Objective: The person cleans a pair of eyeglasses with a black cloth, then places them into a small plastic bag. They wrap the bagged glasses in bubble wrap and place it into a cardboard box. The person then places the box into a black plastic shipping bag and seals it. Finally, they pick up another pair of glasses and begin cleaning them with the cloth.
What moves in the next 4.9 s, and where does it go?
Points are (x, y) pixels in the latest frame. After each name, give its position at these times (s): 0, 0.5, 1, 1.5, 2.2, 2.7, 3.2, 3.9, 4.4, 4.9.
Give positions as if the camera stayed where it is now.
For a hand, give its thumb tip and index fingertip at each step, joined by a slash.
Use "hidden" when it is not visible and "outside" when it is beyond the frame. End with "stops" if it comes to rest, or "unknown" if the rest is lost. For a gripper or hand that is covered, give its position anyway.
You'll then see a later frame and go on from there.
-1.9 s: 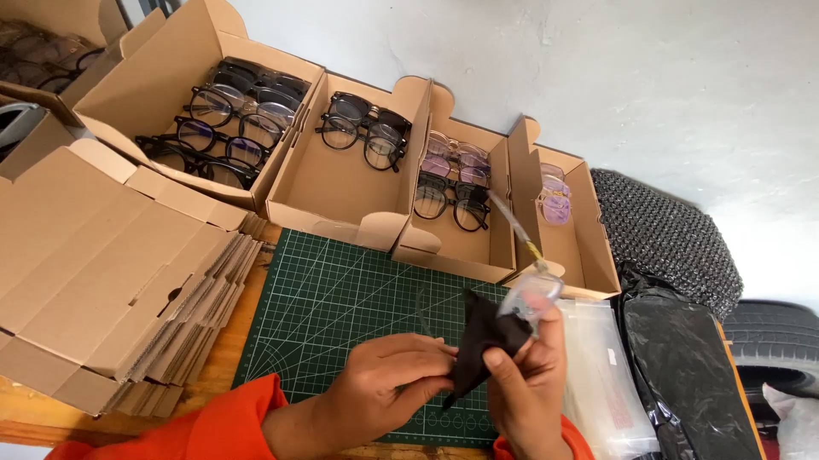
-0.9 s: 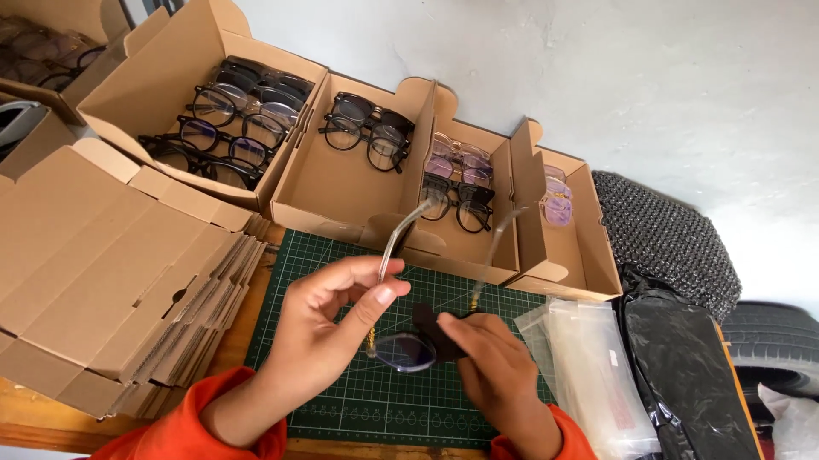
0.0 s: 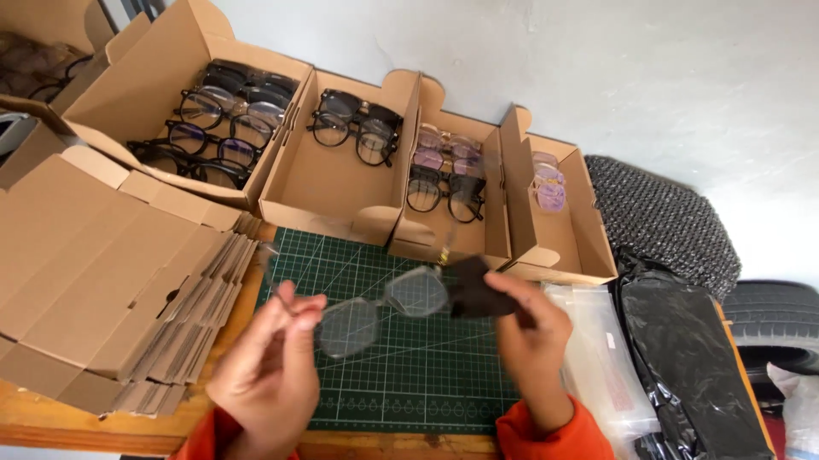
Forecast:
clear-framed eyeglasses: (381, 303) (435, 326) (423, 329) (440, 343) (444, 357) (433, 371) (433, 367) (435, 366) (441, 364) (456, 367)
black cleaning cloth: (479, 289) (482, 282) (492, 280) (482, 292) (484, 299) (468, 317) (465, 315) (473, 309) (565, 283) (455, 394)
left hand: (315, 321)/(284, 299) (386, 351)/(372, 324) (375, 350)/(364, 342) (399, 369)/(391, 348) (406, 380)/(394, 376) (399, 389)/(376, 393) (396, 384)/(379, 385) (406, 388)/(393, 379) (415, 377)/(401, 367) (445, 390)/(434, 386)
right hand: (501, 300)/(492, 280) (481, 288)/(475, 260) (499, 291)/(506, 288) (479, 301)/(508, 301) (490, 301)/(535, 264) (474, 313)/(503, 245) (471, 314)/(512, 245) (486, 304)/(484, 271) (582, 286)/(607, 301) (508, 410)/(486, 399)

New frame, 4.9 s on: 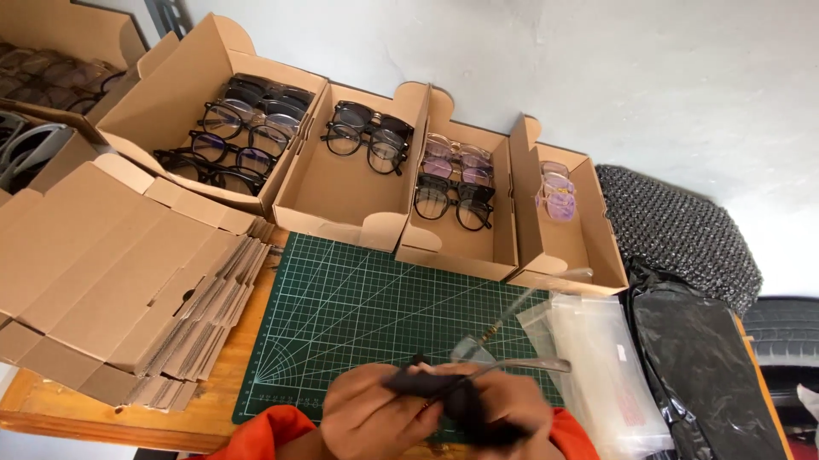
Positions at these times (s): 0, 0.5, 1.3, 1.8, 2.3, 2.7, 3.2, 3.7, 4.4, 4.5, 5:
clear-framed eyeglasses: (454, 371) (456, 359) (435, 335) (433, 337) (433, 340) (435, 346) (437, 358) (435, 358) (427, 352) stops
black cleaning cloth: (454, 399) (463, 387) (490, 365) (486, 364) (477, 369) (472, 370) (506, 355) (500, 362) (489, 359) (466, 375) (473, 373)
left hand: (442, 392)/(431, 389) (459, 385)/(443, 396) (471, 395)/(458, 376) (473, 395)/(458, 386) (473, 401)/(453, 388) (471, 396)/(453, 384) (475, 405)/(460, 382) (475, 410)/(457, 383) (471, 405)/(452, 385) (468, 400)/(449, 387) (468, 399)/(451, 388)
right hand: (506, 416)/(486, 405) (475, 388)/(506, 405) (519, 364)/(558, 363) (517, 358)/(563, 359) (504, 358)/(556, 346) (497, 354)/(545, 300) (548, 336)/(591, 271) (535, 340)/(590, 278) (522, 345)/(575, 268) (494, 358)/(555, 272) (502, 359)/(564, 272)

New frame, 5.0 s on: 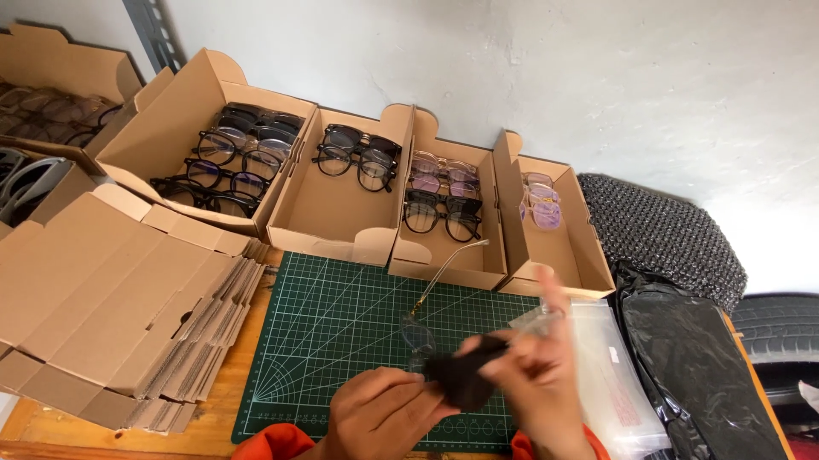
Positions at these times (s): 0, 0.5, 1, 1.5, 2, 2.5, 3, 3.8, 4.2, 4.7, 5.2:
clear-framed eyeglasses: (420, 356) (417, 357) (416, 360) (415, 362) (415, 361) (414, 357) (415, 351) (421, 352) (419, 361) (432, 384) (497, 402)
black cleaning cloth: (465, 373) (497, 359) (496, 356) (496, 360) (491, 364) (464, 388) (464, 393) (487, 381) (446, 411) (506, 413) (592, 397)
left hand: (460, 399)/(443, 388) (465, 407)/(446, 385) (464, 406)/(445, 387) (463, 408)/(445, 391) (464, 411)/(447, 392) (452, 397)/(440, 397) (450, 396)/(440, 394) (463, 406)/(445, 394) (443, 405)/(439, 407) (447, 456)/(412, 405) (448, 432)/(452, 402)
right hand: (491, 358)/(546, 273) (530, 329)/(557, 266) (525, 336)/(552, 268) (524, 338)/(539, 275) (517, 351)/(534, 287) (484, 370)/(511, 301) (482, 376)/(520, 281) (516, 358)/(556, 282) (450, 400)/(482, 320) (511, 379)/(498, 311) (592, 346)/(566, 298)

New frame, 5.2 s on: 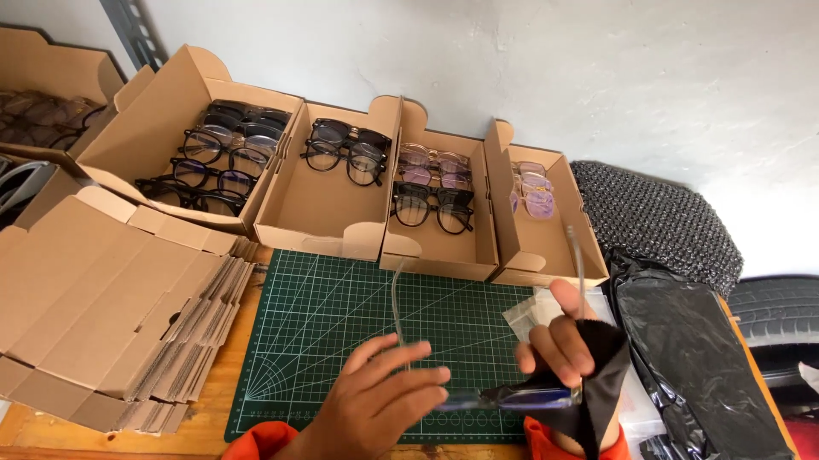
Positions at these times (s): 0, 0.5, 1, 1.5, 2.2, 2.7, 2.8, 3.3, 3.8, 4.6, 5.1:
clear-framed eyeglasses: (488, 395) (467, 351) (461, 344) (475, 357) (453, 335) (463, 347) (465, 348) (469, 355) (467, 346) (470, 348) (476, 352)
black cleaning cloth: (584, 387) (531, 348) (514, 331) (506, 327) (481, 335) (501, 334) (500, 335) (501, 339) (490, 336) (500, 324) (509, 319)
left hand: (438, 427)/(443, 397) (440, 411)/(424, 363) (439, 408)/(421, 355) (441, 407)/(431, 361) (433, 392)/(417, 341) (444, 407)/(429, 351) (445, 410)/(431, 352) (449, 414)/(439, 361) (447, 412)/(434, 355) (442, 401)/(443, 352) (443, 405)/(444, 356)
right hand: (583, 336)/(556, 289) (537, 310)/(498, 335) (549, 310)/(488, 297) (509, 336)/(503, 312) (500, 333)/(513, 316) (503, 339)/(552, 317) (496, 346)/(549, 318) (505, 333)/(538, 320) (487, 347)/(525, 278) (497, 337)/(545, 256) (497, 338)/(564, 266)

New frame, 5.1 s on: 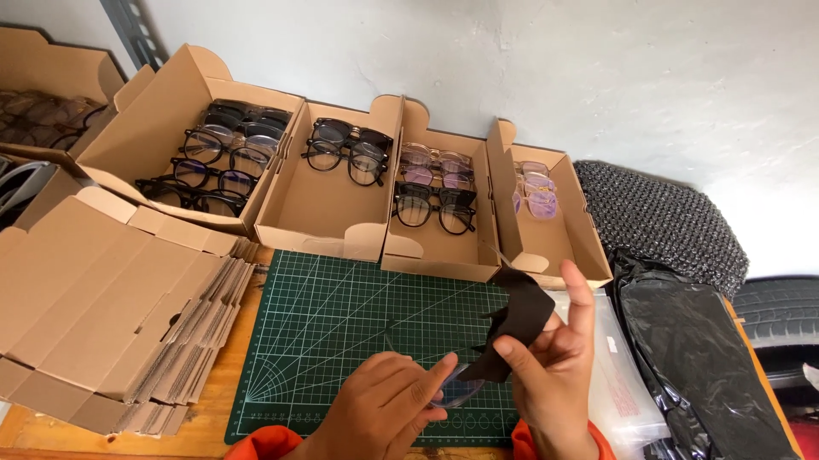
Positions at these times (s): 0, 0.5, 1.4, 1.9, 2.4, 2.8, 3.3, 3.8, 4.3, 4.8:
clear-framed eyeglasses: (481, 355) (474, 352) (475, 349) (464, 338) (452, 327) (454, 320) (419, 329) (393, 308) (418, 334) (409, 327)
black cleaning cloth: (514, 322) (508, 324) (507, 321) (498, 324) (448, 354) (466, 348) (457, 321) (496, 299) (453, 321) (441, 312)
left hand: (448, 408)/(450, 359) (442, 400)/(443, 355) (437, 397)/(443, 353) (418, 381)/(427, 343) (415, 381)/(411, 338) (420, 410)/(402, 328) (361, 349)/(370, 326) (335, 340)/(343, 321) (367, 360)/(370, 342) (356, 358)/(359, 342)
right hand: (503, 341)/(571, 269) (495, 344)/(563, 267) (498, 335)/(558, 264) (500, 328)/(544, 260) (438, 368)/(462, 283) (448, 364)/(485, 282) (458, 337)/(451, 321) (529, 324)/(503, 285) (456, 330)/(485, 291) (477, 330)/(481, 305)

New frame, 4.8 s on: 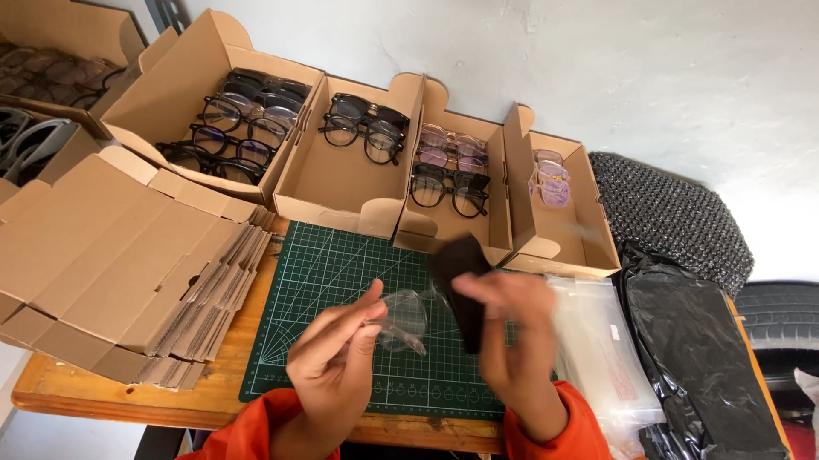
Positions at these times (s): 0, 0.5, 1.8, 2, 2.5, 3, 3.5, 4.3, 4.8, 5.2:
clear-framed eyeglasses: (430, 296) (444, 305) (455, 318) (456, 314) (461, 333) (460, 350) (446, 347) (439, 313) (445, 320) (439, 313)
black cleaning cloth: (462, 284) (472, 280) (488, 297) (497, 293) (529, 287) (541, 290) (534, 295) (431, 349) (504, 352) (520, 353)
left hand: (376, 324)/(380, 308) (397, 354)/(402, 339) (422, 372)/(423, 361) (423, 369)/(423, 359) (425, 370)/(423, 355) (422, 365)/(423, 351) (399, 344)/(404, 337) (407, 351)/(412, 343) (443, 368)/(437, 354) (439, 361)/(437, 352)
right hand: (495, 304)/(504, 278) (485, 279)/(472, 272) (480, 297)/(494, 241) (487, 290)/(522, 235) (525, 284)/(581, 256) (537, 279)/(632, 243) (536, 284)/(624, 229) (452, 359)/(458, 341) (506, 365)/(549, 344) (539, 375)/(581, 346)

